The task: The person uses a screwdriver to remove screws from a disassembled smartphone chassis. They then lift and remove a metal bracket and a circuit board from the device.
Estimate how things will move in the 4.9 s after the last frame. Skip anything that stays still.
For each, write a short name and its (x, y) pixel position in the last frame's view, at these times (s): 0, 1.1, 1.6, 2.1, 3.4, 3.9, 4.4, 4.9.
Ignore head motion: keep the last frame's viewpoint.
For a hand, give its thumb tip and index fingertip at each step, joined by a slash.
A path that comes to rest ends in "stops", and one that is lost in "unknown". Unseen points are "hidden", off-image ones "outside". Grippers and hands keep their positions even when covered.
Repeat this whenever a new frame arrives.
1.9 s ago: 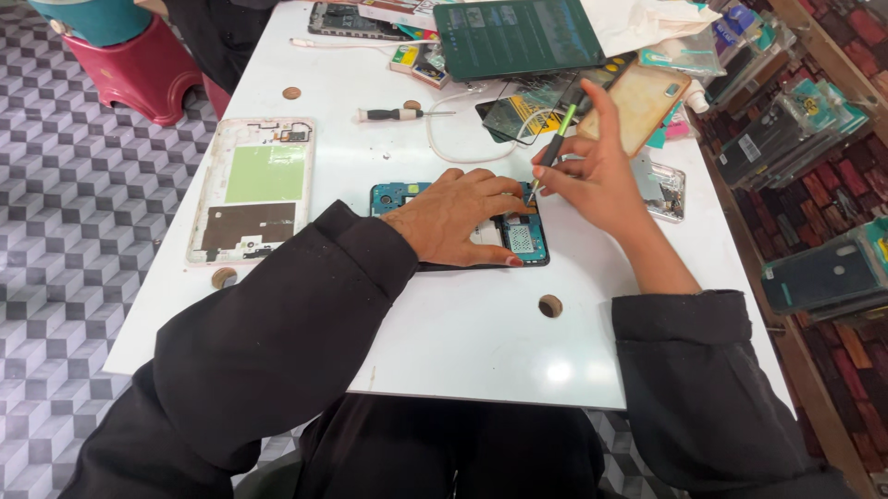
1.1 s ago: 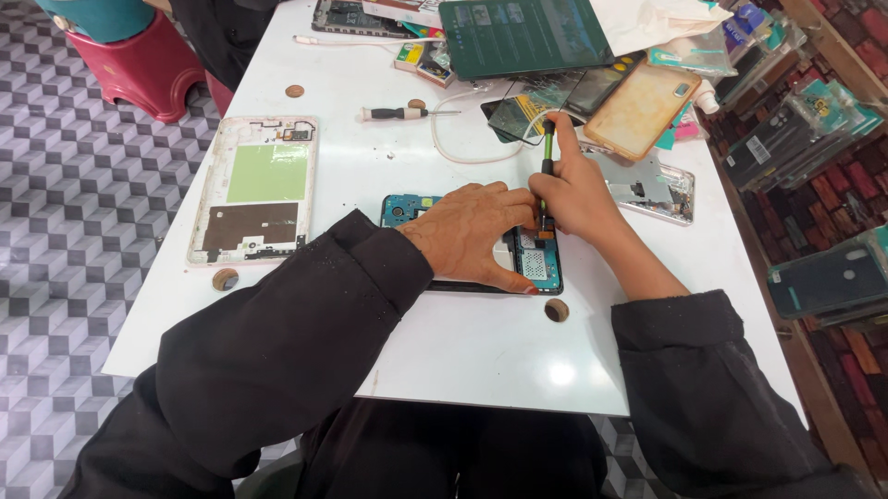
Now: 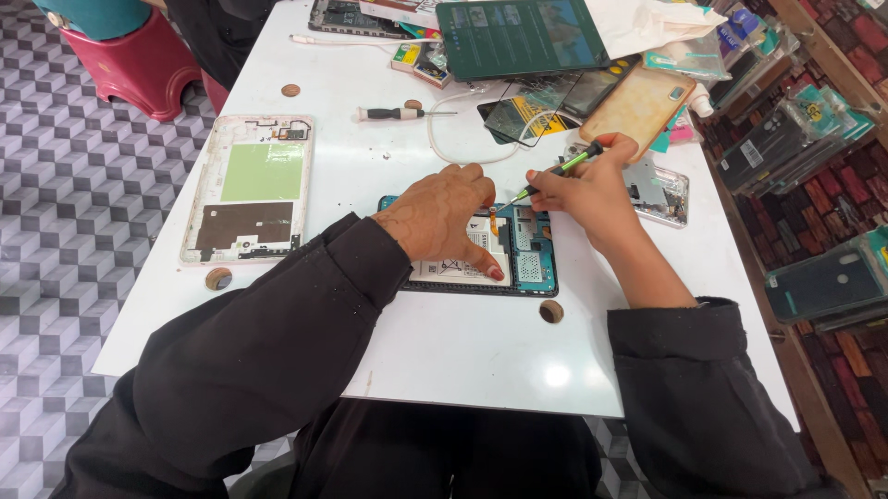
green and black screwdriver: (558, 171) (534, 213) (529, 204) (485, 196) (434, 186) (522, 145) (551, 135) (498, 197)
left hand: (496, 286)/(484, 210) (496, 287)/(487, 215) (494, 283)/(489, 206) (372, 235)/(367, 204) (370, 226)/(377, 192) (385, 264)/(419, 197) (387, 267)/(410, 193) (424, 273)/(410, 199)
right hand: (536, 175)/(592, 139) (530, 221)/(535, 203) (513, 214)/(518, 208) (487, 208)/(483, 192) (443, 194)/(423, 195) (531, 145)/(512, 151) (554, 146)/(538, 140) (468, 231)/(466, 204)

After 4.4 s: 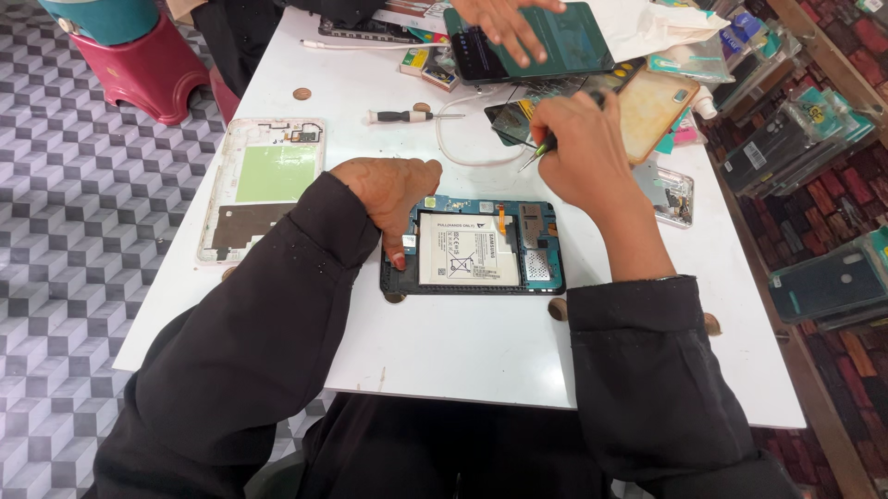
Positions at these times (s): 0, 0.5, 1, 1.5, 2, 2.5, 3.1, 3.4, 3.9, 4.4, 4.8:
green and black screwdriver: (555, 136) (503, 196) (497, 195) (489, 199) (484, 206) (534, 184) (571, 192) stops
opened device chassis with battery: (472, 245) (472, 247) (473, 251) (474, 253) (477, 257) stops
left hand: (394, 266)/(417, 193) (431, 272)/(417, 200) (452, 268)/(423, 202) (455, 269)/(433, 198) (459, 272)/(453, 207) (456, 273)/(449, 207) (457, 224)/(447, 206) (454, 223)/(447, 202) (450, 225)/(449, 204) (446, 230)/(456, 206) (448, 231)/(457, 204)
right hand: (558, 146)/(543, 140) (474, 230)/(471, 204) (476, 232)/(467, 202) (479, 232)/(465, 205) (481, 232)/(470, 205) (518, 203)/(514, 196) (552, 232)/(555, 208) (552, 212)/(564, 202) (553, 217)/(566, 205) (543, 197)/(561, 217) (531, 204)/(574, 215)

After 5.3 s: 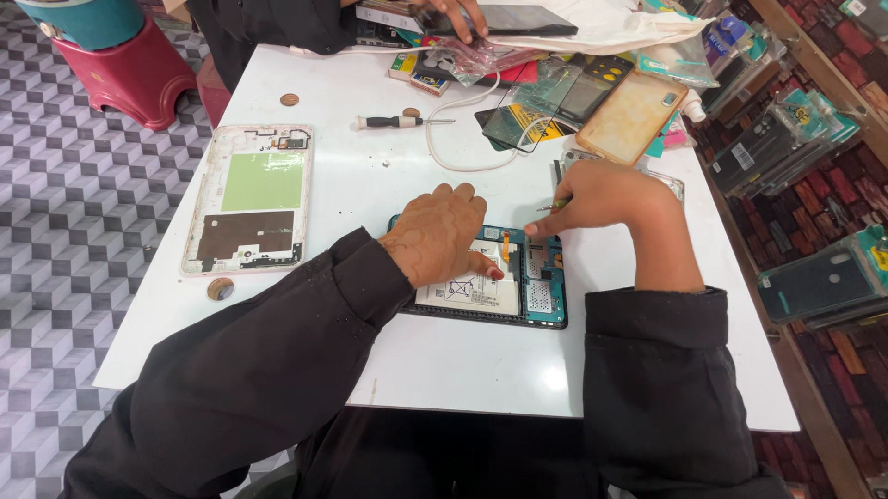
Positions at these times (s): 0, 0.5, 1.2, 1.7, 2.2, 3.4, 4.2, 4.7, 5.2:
green and black screwdriver: (561, 202) (552, 209) (549, 211) (542, 213) (533, 223) (520, 217) stops
right hand: (533, 239)/(573, 226) (544, 259)/(569, 226) (540, 263)/(563, 232) (537, 263)/(556, 233) (504, 231)/(515, 216) (516, 116)/(498, 56) (527, 105)/(518, 32) (541, 83)/(540, 32) (546, 90)/(548, 33)

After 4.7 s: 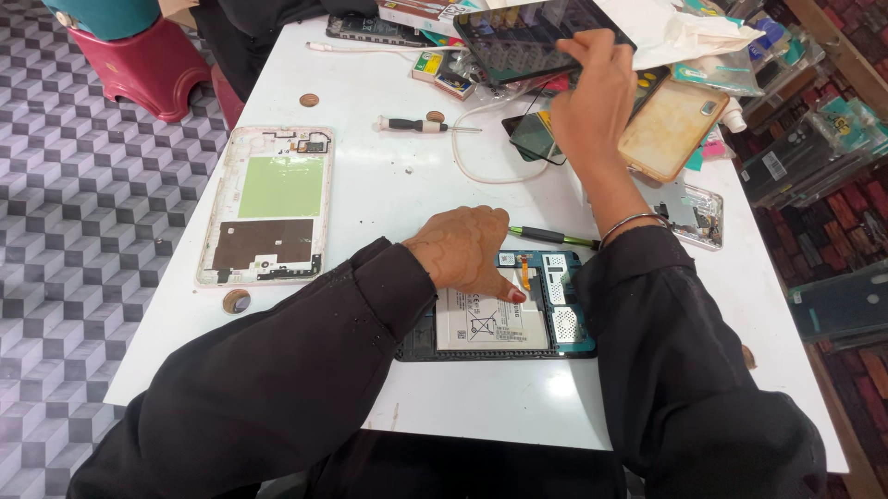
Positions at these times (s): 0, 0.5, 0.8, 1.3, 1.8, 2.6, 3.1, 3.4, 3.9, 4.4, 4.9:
opened device chassis with battery: (494, 305) (495, 305) (494, 306) (495, 305) (494, 306) (495, 304) (476, 295) stops
left hand: (521, 307)/(488, 244) (522, 308)/(491, 240) (522, 308)/(490, 241) (522, 308)/(492, 242) (523, 308)/(491, 242) (536, 366)/(504, 273) (499, 364)/(494, 261) (500, 368)/(506, 252) (500, 371)/(510, 252) (500, 373)/(508, 258) (499, 371)/(505, 263)
right hand: (575, 94)/(578, 41) (579, 101)/(585, 42) (556, 116)/(539, 63) (573, 112)/(571, 57) (564, 115)/(557, 59) (585, 95)/(562, 35) (598, 99)/(580, 45) (554, 114)/(528, 64) (590, 96)/(586, 41) (563, 113)/(534, 62) (584, 107)/(576, 51)

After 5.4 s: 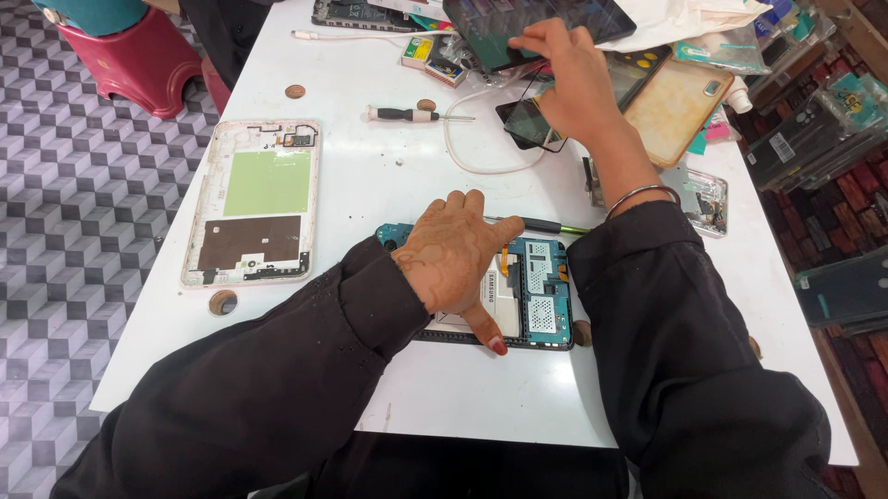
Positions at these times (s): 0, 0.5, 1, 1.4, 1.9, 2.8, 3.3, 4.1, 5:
green and black screwdriver: (549, 226) (549, 226) (549, 226) (545, 232) (648, 205) (643, 232) (631, 227) (636, 210) (617, 217)
blue circuit board: (540, 263) (540, 263) (540, 263) (540, 263) (540, 263) (540, 263) (540, 263) (554, 256) (566, 248)
left hand: (491, 365)/(511, 239) (494, 364)/(520, 240) (494, 359)/(514, 241) (503, 359)/(512, 240) (538, 354)/(541, 236) (559, 364)/(553, 241) (560, 368)/(558, 234) (561, 354)/(573, 233) (502, 359)/(526, 196)
right hand: (559, 91)/(535, 38) (600, 59)/(580, 1) (545, 203)/(543, 183) (553, 237)/(555, 226) (614, 209)/(637, 213) (607, 249)/(632, 237) (596, 243)/(618, 234) (591, 217)/(600, 217) (593, 254)/(578, 227)

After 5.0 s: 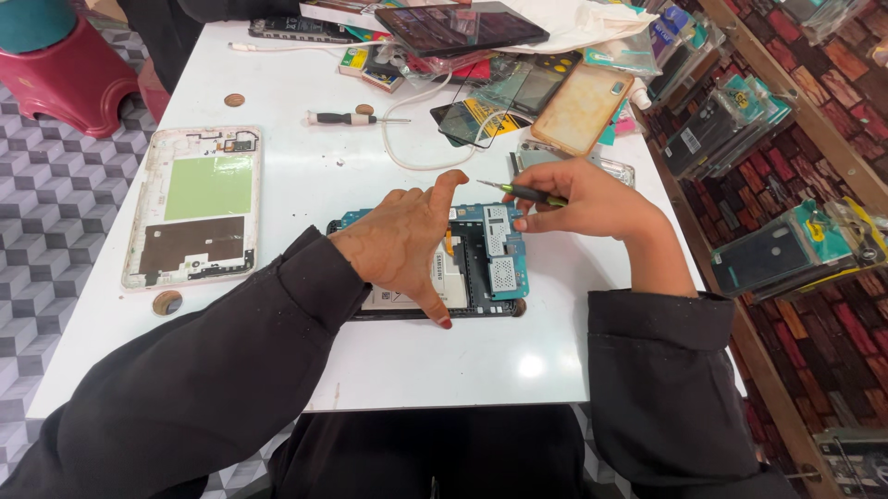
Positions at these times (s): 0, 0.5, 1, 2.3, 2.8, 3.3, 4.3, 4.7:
green and black screwdriver: (534, 194) (546, 197) (547, 171) (597, 126) (579, 143) (587, 141) (553, 160) (557, 139)
opened device chassis with battery: (425, 269) (452, 267) stops
blue circuit board: (498, 229) (524, 233) (509, 205) (545, 135) (533, 157) (532, 160) (536, 166) (537, 168)
left hand: (443, 331)/(456, 182) (486, 321)/(485, 188) (468, 192)/(449, 198) (270, 91)/(263, 80) (77, 52)/(72, 46) (135, 19)/(121, 15) (407, 183)/(407, 156) (385, 269)/(402, 249)
right hand: (519, 230)/(506, 208) (540, 236)/(526, 212) (542, 203)/(529, 183) (576, 132)/(580, 124) (558, 156)/(572, 150) (567, 141)/(585, 146) (516, 208)/(535, 138) (536, 144)/(540, 148)

